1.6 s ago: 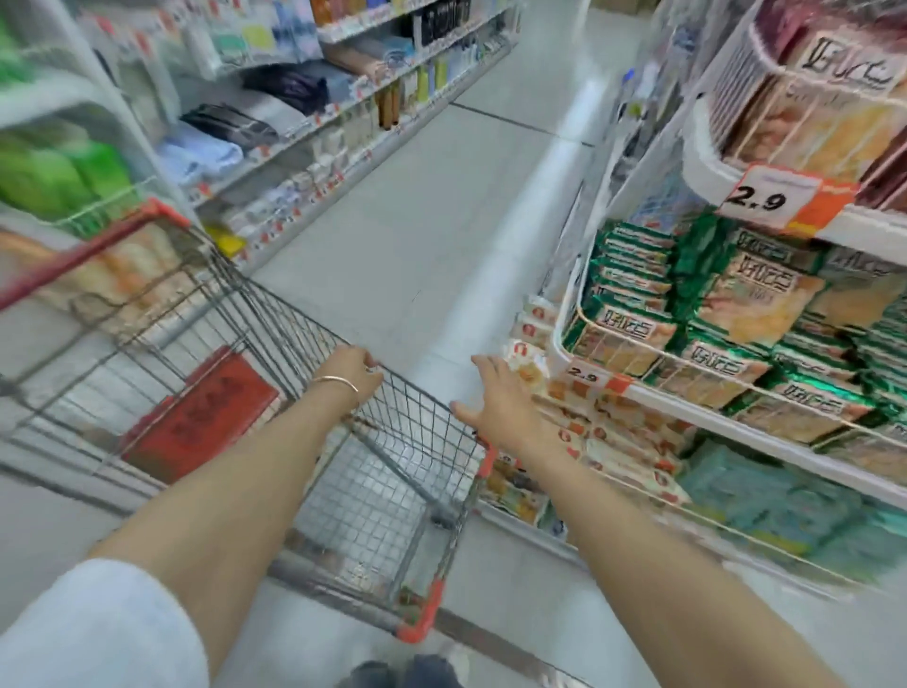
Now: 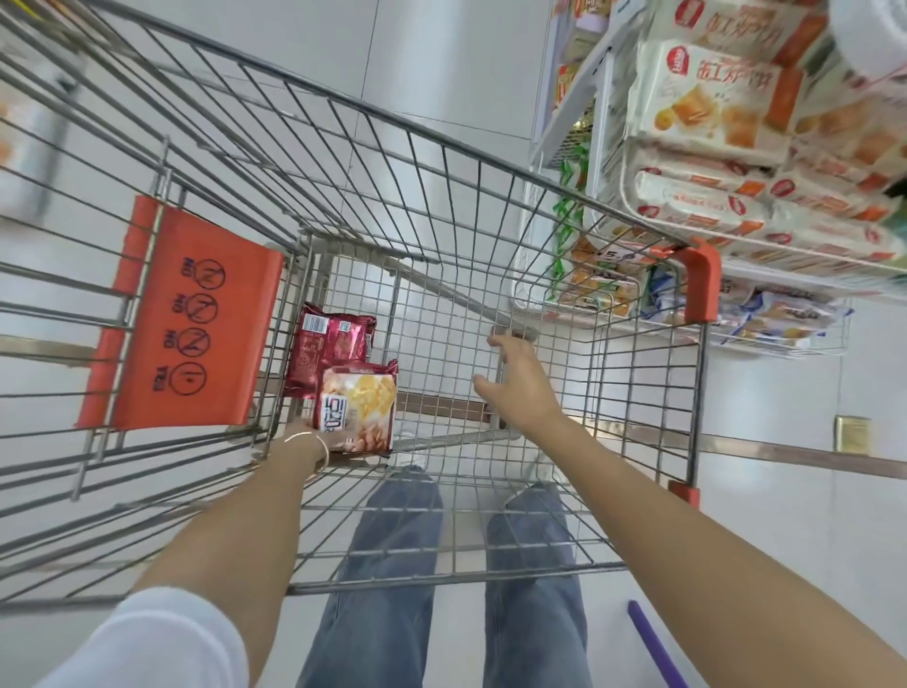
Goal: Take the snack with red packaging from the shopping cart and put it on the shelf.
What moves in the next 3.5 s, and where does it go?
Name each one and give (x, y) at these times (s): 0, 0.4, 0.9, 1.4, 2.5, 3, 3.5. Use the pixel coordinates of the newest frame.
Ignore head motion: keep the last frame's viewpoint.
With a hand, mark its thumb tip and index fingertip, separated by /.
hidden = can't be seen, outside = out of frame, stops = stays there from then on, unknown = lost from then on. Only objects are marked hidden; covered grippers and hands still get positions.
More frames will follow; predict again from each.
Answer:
red biscuit packet: (356, 410) (406, 350) (447, 347) (468, 339) (552, 332) (571, 276) outside
red biscuit packet: (329, 352) (329, 352) (329, 352) (327, 353) (359, 324) (445, 326) outside
left hand: (346, 438)/(321, 444) (368, 317)/(372, 347) (345, 305)/(356, 338) (362, 421)/(352, 332) (298, 301)/(356, 316) (411, 235)/(464, 304) outside/(783, 250)
right hand: (475, 377)/(490, 339) (485, 315)/(507, 296) (471, 337)/(470, 335) (488, 326)/(487, 326) (578, 325)/(574, 329) (641, 228)/(589, 253) outside/(855, 270)

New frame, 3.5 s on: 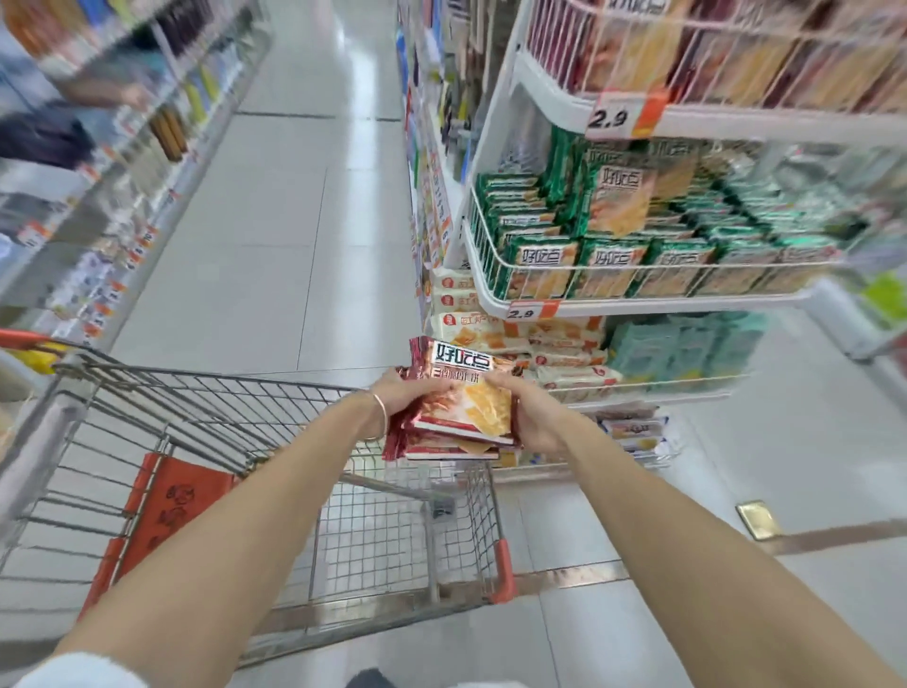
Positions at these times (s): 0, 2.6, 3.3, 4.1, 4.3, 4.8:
red biscuit packet: (466, 393) outside outside stops
left hand: (465, 390)/(430, 397) outside outside outside outside outside
right hand: (479, 382)/(469, 397) outside outside outside outside (840, 4)/outside

